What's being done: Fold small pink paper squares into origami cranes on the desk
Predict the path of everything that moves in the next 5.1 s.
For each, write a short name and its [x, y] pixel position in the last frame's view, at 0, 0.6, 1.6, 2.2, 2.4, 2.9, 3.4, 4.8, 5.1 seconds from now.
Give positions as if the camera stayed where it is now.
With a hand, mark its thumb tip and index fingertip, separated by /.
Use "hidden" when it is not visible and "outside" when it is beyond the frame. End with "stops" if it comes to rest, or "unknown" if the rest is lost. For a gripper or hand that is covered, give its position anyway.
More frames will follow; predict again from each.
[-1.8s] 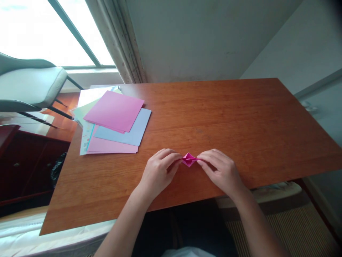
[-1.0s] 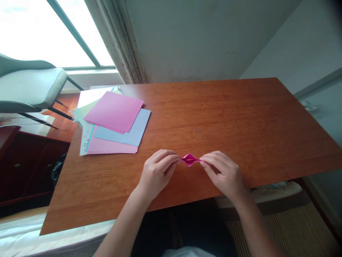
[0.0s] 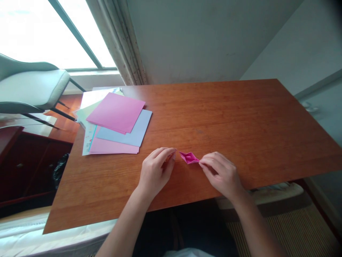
small pink origami figure: [189, 158] [228, 104] [234, 88] [232, 88] [232, 88] [220, 86] [206, 83] [200, 84] [200, 84]
left hand: [173, 156]/[176, 153] [176, 159]/[180, 158] [175, 158]/[180, 157] [176, 158]/[181, 157] stops
right hand: [203, 165]/[201, 166] [236, 110]/[234, 110] [238, 95]/[237, 93] [238, 94]/[236, 93] [238, 93]/[235, 93] [227, 91]/[225, 92] [212, 88]/[209, 89] [203, 88]/[202, 90] [202, 87]/[202, 89]

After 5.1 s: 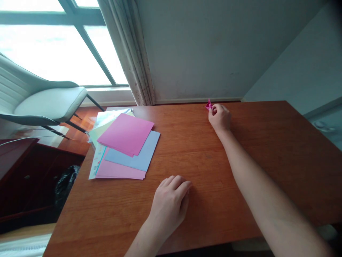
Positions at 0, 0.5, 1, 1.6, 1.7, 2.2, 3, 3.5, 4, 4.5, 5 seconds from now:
pink paper square: [126, 133] [126, 133] [125, 134] [122, 135] [143, 145] [199, 184] [183, 195] [181, 195] [183, 196] [190, 189] [188, 190]
left hand: [185, 190]/[192, 187] [186, 195]/[195, 190] [188, 195]/[192, 196] [184, 192]/[193, 185] [179, 189]/[187, 180] [171, 188]/[179, 170] [169, 181]/[169, 170] [168, 181]/[168, 170] [161, 188]/[166, 181] [189, 254]/[206, 229] [203, 229]/[204, 199]
right hand: [211, 109]/[211, 111] [152, 146]/[150, 138] [135, 154]/[136, 145] [144, 141]/[143, 139] [169, 140]/[163, 142] [225, 171]/[218, 173] [215, 205]/[201, 195] [209, 212]/[195, 202] [207, 214]/[195, 209] [207, 188]/[200, 179] [207, 181]/[200, 174]

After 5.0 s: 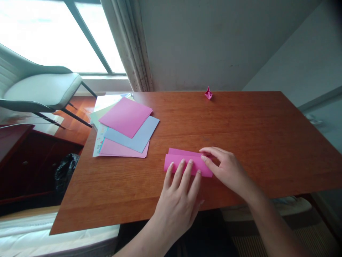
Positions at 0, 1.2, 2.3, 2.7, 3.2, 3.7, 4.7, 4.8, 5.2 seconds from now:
pink paper square: [187, 162] [187, 163] [193, 170] [193, 173] stops
left hand: [200, 197]/[201, 172] [202, 196]/[200, 170] [177, 168]/[173, 149] [177, 167]/[173, 162] [175, 167]/[172, 161] [176, 167]/[173, 162] stops
right hand: [204, 157]/[198, 153] [203, 155]/[198, 157] [215, 162]/[213, 161] [214, 163]/[212, 161] [214, 162]/[212, 162] [213, 162]/[211, 162] [212, 159]/[214, 159] stops

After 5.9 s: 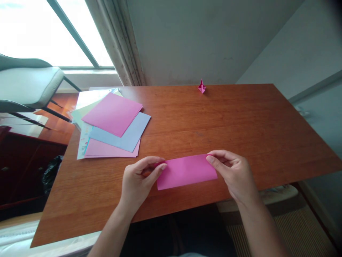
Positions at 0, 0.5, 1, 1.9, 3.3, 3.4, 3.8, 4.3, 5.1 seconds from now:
pink paper square: [187, 171] [187, 172] [193, 174] [194, 175] [193, 175] [193, 175] [193, 174] [193, 173] [187, 157]
left hand: [164, 165]/[163, 163] [164, 166]/[163, 164] [172, 173]/[171, 168] [171, 171]/[171, 168] [172, 172]/[171, 167] [171, 172]/[170, 167] [171, 172]/[171, 167] [170, 170]/[170, 167] [168, 151]/[169, 154]
right hand: [206, 157]/[206, 156] [207, 158]/[207, 157] [212, 158]/[213, 158] [212, 159]/[213, 157] [212, 159]/[213, 157] [212, 159]/[213, 157] [212, 159]/[214, 157] [212, 159]/[213, 159] [204, 146]/[203, 149]

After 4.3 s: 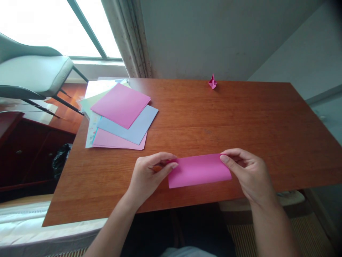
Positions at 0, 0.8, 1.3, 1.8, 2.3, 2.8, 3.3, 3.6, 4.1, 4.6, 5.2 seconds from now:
pink paper square: [199, 170] [193, 153] [193, 150] [194, 150] [195, 152] [195, 153] [196, 148] [196, 146] [196, 146] [199, 148] [201, 150]
left hand: [177, 165]/[176, 161] [174, 145]/[176, 149] [175, 143]/[174, 146] [180, 145]/[187, 146] [189, 146]/[187, 150] [192, 146]/[190, 151] [192, 154]/[194, 153] stops
right hand: [220, 157]/[221, 157] [211, 143]/[211, 146] [210, 141]/[210, 144] [209, 140]/[204, 145] [197, 141]/[200, 143] [198, 144]/[198, 149] [198, 149]/[195, 150] [198, 151]/[197, 152] [200, 153]/[198, 154] [206, 156]/[205, 160] [215, 152]/[212, 155]

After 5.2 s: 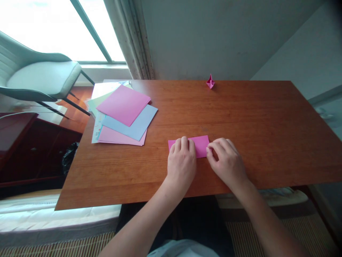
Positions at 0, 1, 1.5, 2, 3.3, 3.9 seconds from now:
pink paper square: [197, 146] [187, 149] [189, 146] [188, 145] stops
left hand: [189, 152]/[191, 149] [158, 161]/[167, 146] [186, 162]/[187, 159] [182, 158]/[184, 158] [179, 156]/[183, 157] [178, 153]/[181, 154]
right hand: [210, 148]/[208, 151] [196, 145]/[196, 147] [200, 158]/[196, 151] [201, 156]/[196, 154] [208, 157]/[204, 149] [210, 153]/[206, 152]

